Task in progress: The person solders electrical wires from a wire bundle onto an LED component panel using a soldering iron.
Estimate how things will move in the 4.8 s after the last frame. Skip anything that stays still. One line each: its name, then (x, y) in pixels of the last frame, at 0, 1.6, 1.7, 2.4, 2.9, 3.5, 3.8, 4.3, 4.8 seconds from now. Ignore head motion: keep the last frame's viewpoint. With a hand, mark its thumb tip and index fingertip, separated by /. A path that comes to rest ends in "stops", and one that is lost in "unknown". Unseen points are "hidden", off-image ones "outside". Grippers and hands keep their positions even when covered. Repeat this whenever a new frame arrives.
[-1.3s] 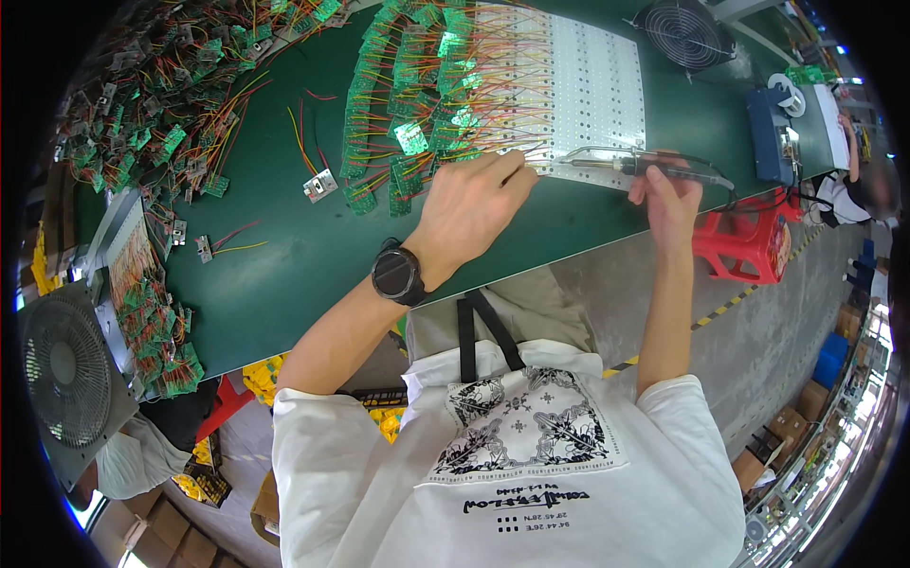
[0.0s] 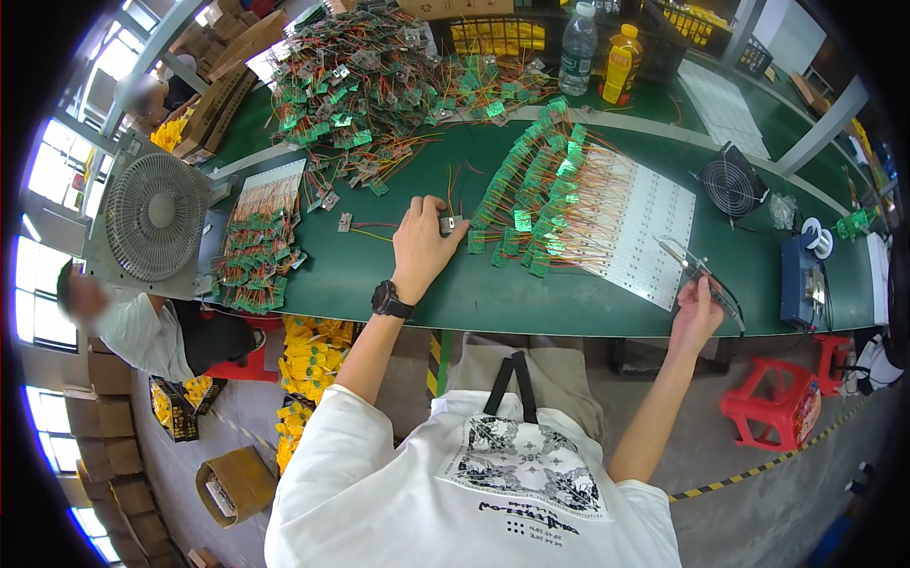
soldering iron: (698, 270) (721, 287) (721, 287) (736, 234) (715, 210) stops
small circuit board with red and yellow wires: (449, 224) (638, 151) (636, 152) (638, 153) hidden hidden hidden hidden hidden
left hand: (453, 217)/(438, 209) (652, 152)/(651, 154) (651, 155)/(649, 158) (650, 156)/(647, 154) (640, 169)/(638, 167) stops
right hand: (705, 279)/(703, 268) (730, 299)/(726, 288) (731, 299)/(727, 288) (744, 242)/(742, 237) (712, 207)/(711, 206) stops

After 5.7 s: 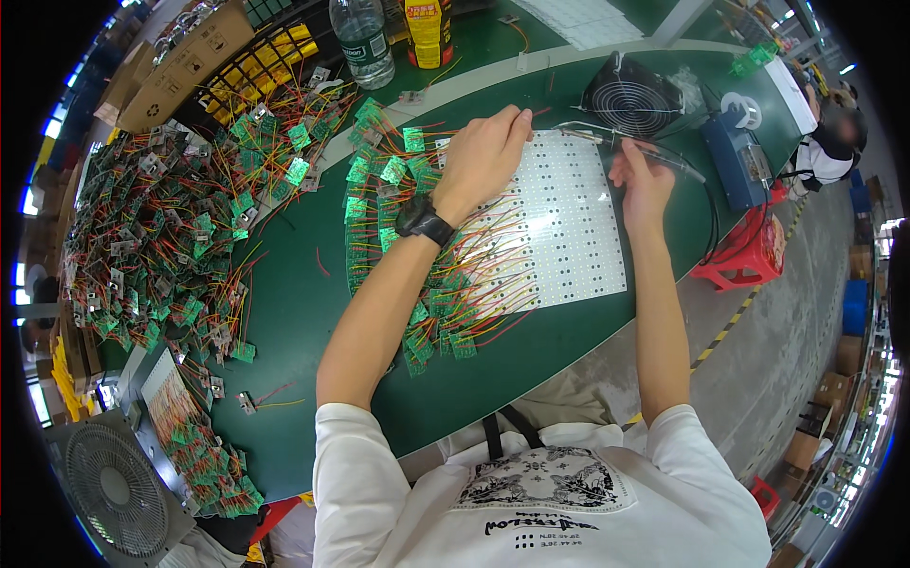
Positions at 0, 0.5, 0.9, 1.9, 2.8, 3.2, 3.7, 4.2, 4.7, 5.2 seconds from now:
white LED panel with wired boards: (542, 222) (542, 222) (542, 222) (542, 222) (542, 222) (533, 217) (543, 266) (534, 268) stops
small circuit board with red and yellow wires: (246, 403) (246, 403) (246, 403) (246, 403) (246, 403) (246, 403) (246, 403) (250, 409) (281, 400) (325, 289)
left hand: (530, 121)/(524, 133) (520, 141)/(515, 137) (516, 143)/(513, 139) unknown

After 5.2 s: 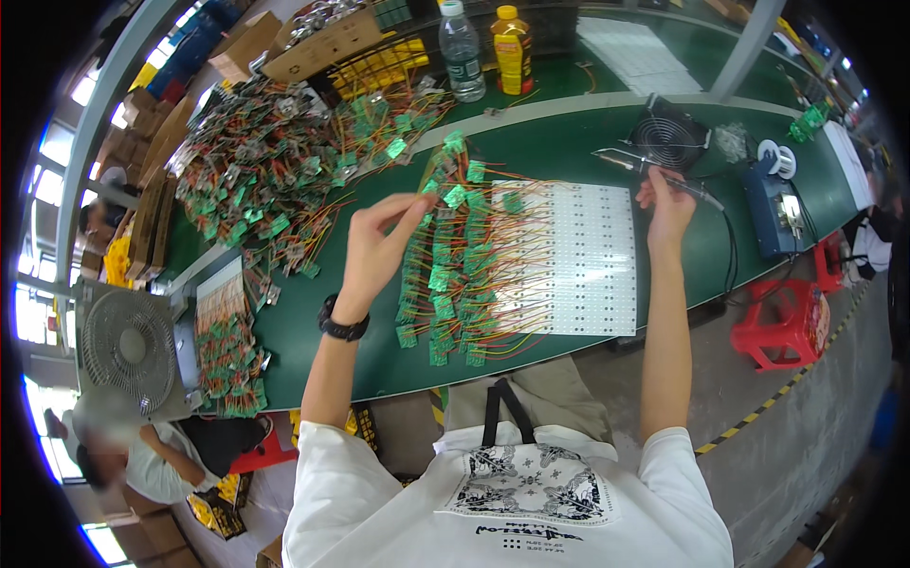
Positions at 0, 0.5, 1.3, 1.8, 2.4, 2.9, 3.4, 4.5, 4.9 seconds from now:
soldering iron: (658, 173) (666, 181) (673, 179) (678, 181) (668, 177) (658, 202) (659, 205) (663, 202) (667, 202)
small circuit board with red and yellow wires: (395, 222) (534, 156) (559, 162) (563, 176) hidden hidden hidden hidden hidden
left hand: (419, 202)/(427, 200) (550, 151)/(550, 144) (573, 158)/(574, 162) (574, 171)/(573, 176) (568, 197)/(565, 195) (563, 195)/(561, 194) (561, 195)/(560, 194) (564, 195)/(561, 194) (580, 196)/(577, 199)
right hand: (652, 169)/(652, 167) (662, 178)/(663, 179) (669, 177)/(668, 176) (674, 178)/(673, 178) (664, 176)/(664, 173) (654, 204)/(653, 198) (651, 208)/(652, 199) (661, 202)/(658, 196) (666, 203)/(663, 198)

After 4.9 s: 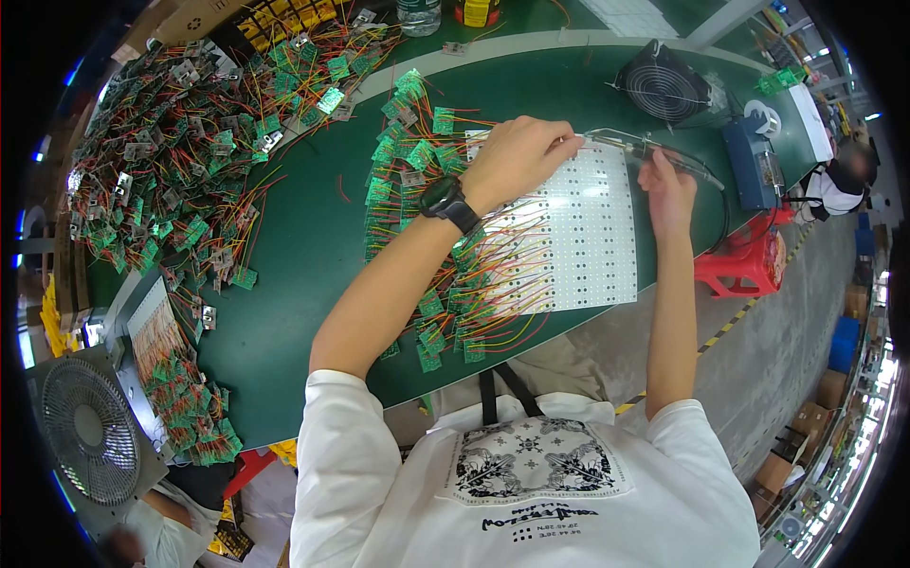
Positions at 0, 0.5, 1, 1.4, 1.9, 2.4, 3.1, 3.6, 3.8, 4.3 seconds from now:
small circuit board with red and yellow wires: (245, 278) (245, 278) (245, 278) (245, 278) (245, 278) (245, 278) (227, 280) (280, 308) (276, 316) (244, 271)
left hand: (573, 146)/(565, 148) (559, 143)/(547, 140) (557, 142)/(545, 140) unknown

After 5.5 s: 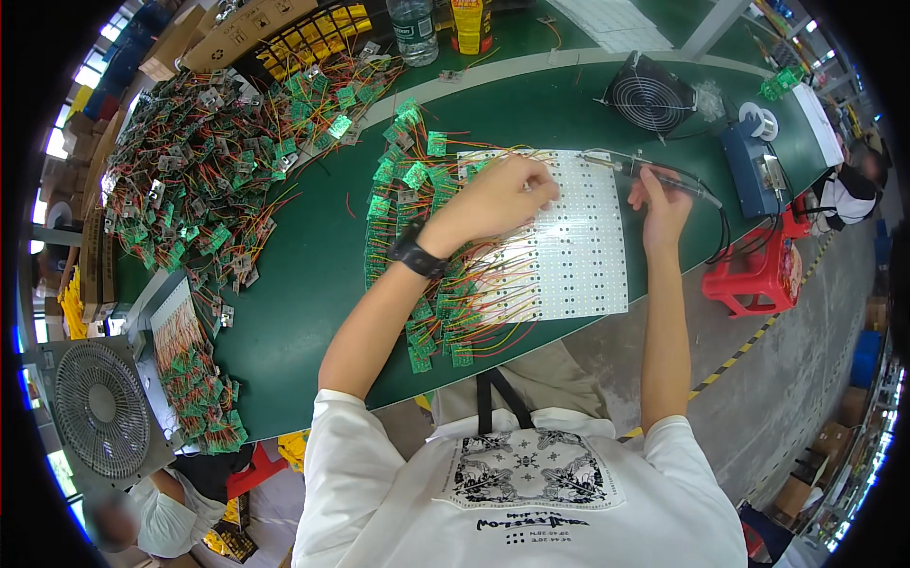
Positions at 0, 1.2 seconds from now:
left hand: (548, 194)/(555, 202) (531, 174)/(527, 170)

